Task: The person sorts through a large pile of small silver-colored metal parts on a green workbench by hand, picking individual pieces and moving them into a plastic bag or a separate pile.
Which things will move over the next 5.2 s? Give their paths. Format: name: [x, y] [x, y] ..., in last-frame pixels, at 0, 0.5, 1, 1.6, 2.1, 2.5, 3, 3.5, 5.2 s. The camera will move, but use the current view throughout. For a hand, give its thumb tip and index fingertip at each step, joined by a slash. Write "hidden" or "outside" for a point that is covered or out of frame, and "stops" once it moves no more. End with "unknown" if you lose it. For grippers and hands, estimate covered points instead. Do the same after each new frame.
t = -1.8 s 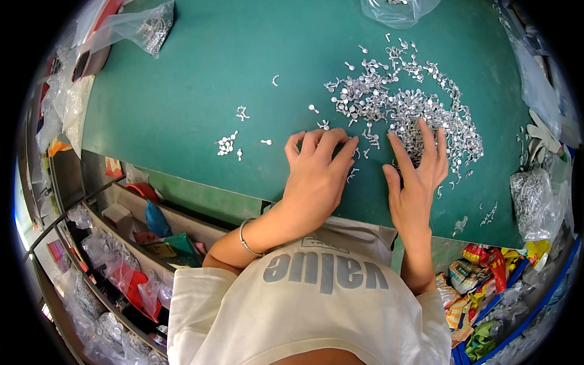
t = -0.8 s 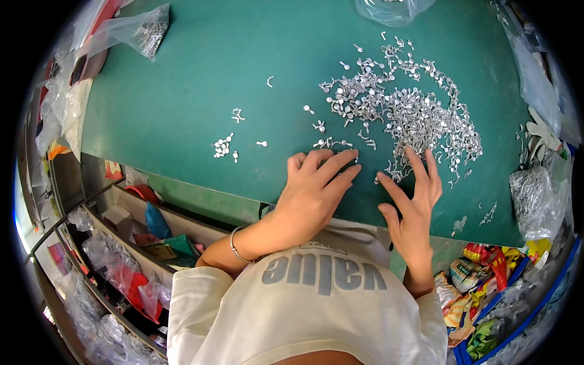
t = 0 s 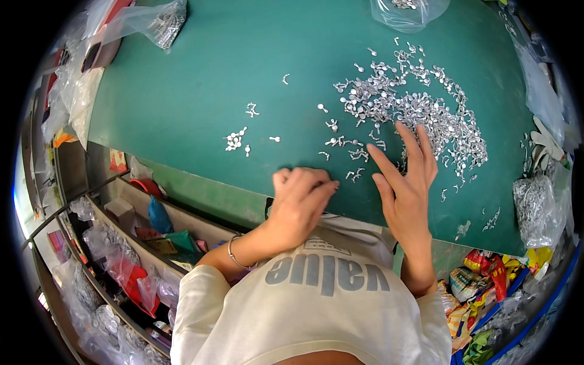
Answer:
left hand: [323, 194]/[335, 183] [282, 162]/[288, 150] [307, 184]/[314, 170] [288, 166]/[294, 150] [320, 166]/[332, 143] [299, 168]/[303, 146] [287, 160]/[290, 144] [276, 161]/[273, 144] [264, 181]/[287, 176]
right hand: [372, 176]/[369, 150] [381, 202]/[385, 173] [356, 202]/[352, 173] [340, 196]/[335, 157] [354, 177]/[354, 144] [335, 172]/[338, 140] [338, 180]/[342, 145] [332, 186]/[327, 150] [244, 183]/[231, 150]

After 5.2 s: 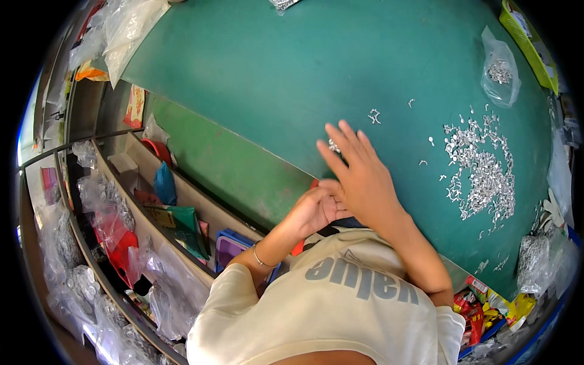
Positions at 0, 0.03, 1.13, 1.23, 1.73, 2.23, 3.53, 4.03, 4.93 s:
large pile of silver metal parts: [482, 169] [482, 169] [482, 169] [482, 169] [497, 173] [476, 167] [479, 164] stops
small batch of silver metal parts: [334, 146] [332, 152] [442, 83] [459, 58] hidden hidden hidden hidden hidden
left hand: [333, 185]/[355, 186] [331, 183]/[354, 185] [454, 75]/[455, 75] [468, 50]/[460, 48] [496, 185]/[498, 197] [453, 181]/[472, 152] [458, 231]/[467, 223] [421, 166]/[440, 153] [426, 155]/[439, 147]
right hand: [322, 181]/[322, 143] [325, 188]/[323, 152] [462, 192]/[469, 178] [461, 194]/[467, 178] [454, 225]/[474, 190] [467, 201]/[496, 181] [388, 247]/[403, 223] [445, 210]/[459, 192] [455, 184]/[465, 163]

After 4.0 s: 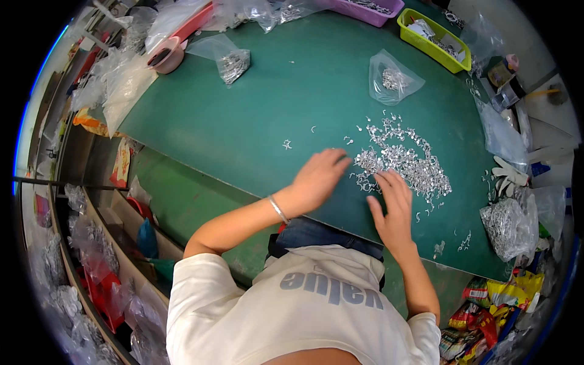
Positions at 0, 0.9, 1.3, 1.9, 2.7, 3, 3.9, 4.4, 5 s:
left hand: [340, 176]/[352, 160] [339, 165]/[348, 155] [359, 155]/[367, 144] [362, 172]/[373, 160] [345, 207]/[369, 188] [357, 211]/[375, 192] [361, 209]/[379, 192] [363, 213]/[379, 197] [353, 201]/[373, 184]
right hand: [369, 202]/[373, 182] [378, 183]/[380, 163] [377, 170]/[377, 162] [374, 194]/[379, 181] [405, 205]/[407, 191] [404, 192]/[421, 169] [407, 207]/[411, 191] [389, 214]/[397, 187] [400, 222]/[409, 202]

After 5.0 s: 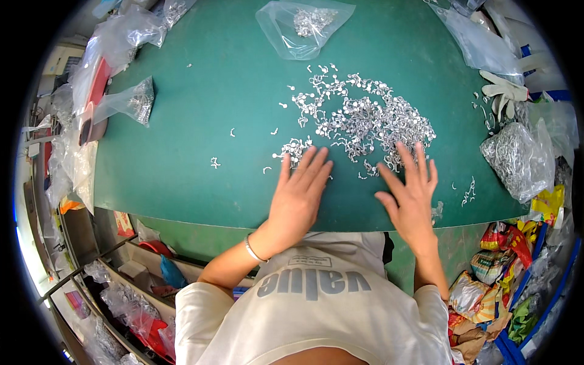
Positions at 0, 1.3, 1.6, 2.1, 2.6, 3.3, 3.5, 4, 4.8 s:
small batch of silver metal parts: hidden hidden hidden hidden hidden hidden hidden [342, 204] [330, 205]
left hand: [315, 188]/[330, 162] [334, 209]/[346, 185] [331, 222]/[347, 202] [329, 224]/[349, 206] [329, 204]/[350, 179] [328, 212]/[347, 195] [329, 223]/[348, 209] [322, 218]/[339, 205] [297, 197]/[298, 166]
right hand: [379, 193]/[382, 167] [362, 203]/[359, 178] [363, 196]/[357, 169] [371, 197]/[373, 167] [380, 178]/[378, 156] [363, 178]/[365, 150] [359, 189]/[360, 160] [353, 228]/[348, 196] [322, 189]/[311, 159]

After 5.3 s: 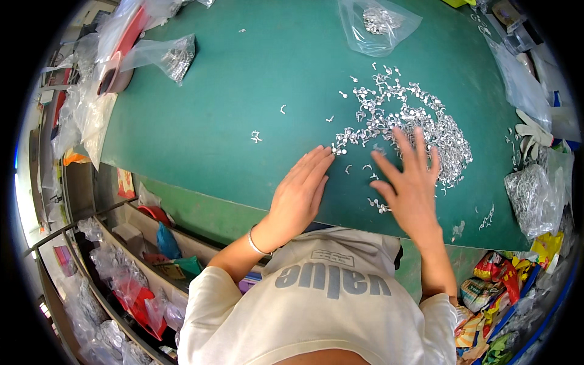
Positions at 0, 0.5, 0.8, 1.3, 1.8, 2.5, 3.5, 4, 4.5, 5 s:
left hand: [322, 178]/[333, 154] [341, 219]/[363, 206] [323, 180]/[338, 163] [325, 179]/[336, 152] [320, 172]/[328, 142] [331, 179]/[335, 153] [335, 206]/[357, 180] [321, 176]/[341, 154] [312, 178]/[329, 151] [331, 177]/[345, 153]
right hand: [374, 186]/[375, 156] [395, 190]/[396, 163] [390, 221]/[392, 187] [364, 207]/[364, 170] [366, 196]/[368, 163] [362, 205]/[364, 176] [387, 221]/[390, 197] [366, 182]/[366, 153] [373, 190]/[375, 163] [388, 186]/[385, 161]

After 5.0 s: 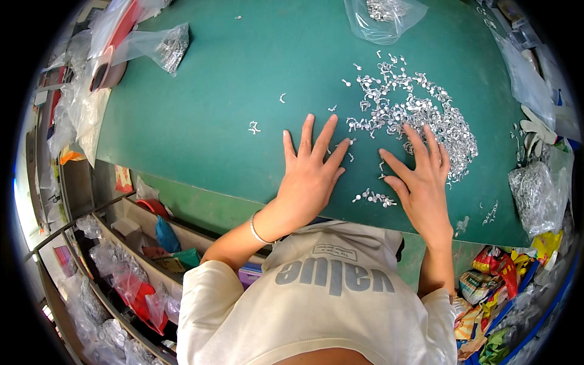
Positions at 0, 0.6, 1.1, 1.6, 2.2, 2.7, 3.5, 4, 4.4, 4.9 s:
small batch of silver metal parts: [374, 197] [374, 197] [374, 197] [374, 197] [374, 197] [365, 193] [340, 219] [337, 154] [331, 85] hidden
left hand: [333, 169]/[348, 144] [350, 189]/[371, 166] [344, 185]/[357, 160] [342, 211]/[362, 190] [334, 224]/[342, 211] [341, 195]/[367, 210] [347, 202]/[363, 210] [294, 185]/[303, 202] [335, 64]/[352, 67] [375, 55]/[387, 45]
right hand: [392, 179]/[390, 153] [399, 190]/[396, 167] [399, 206]/[403, 177] unknown

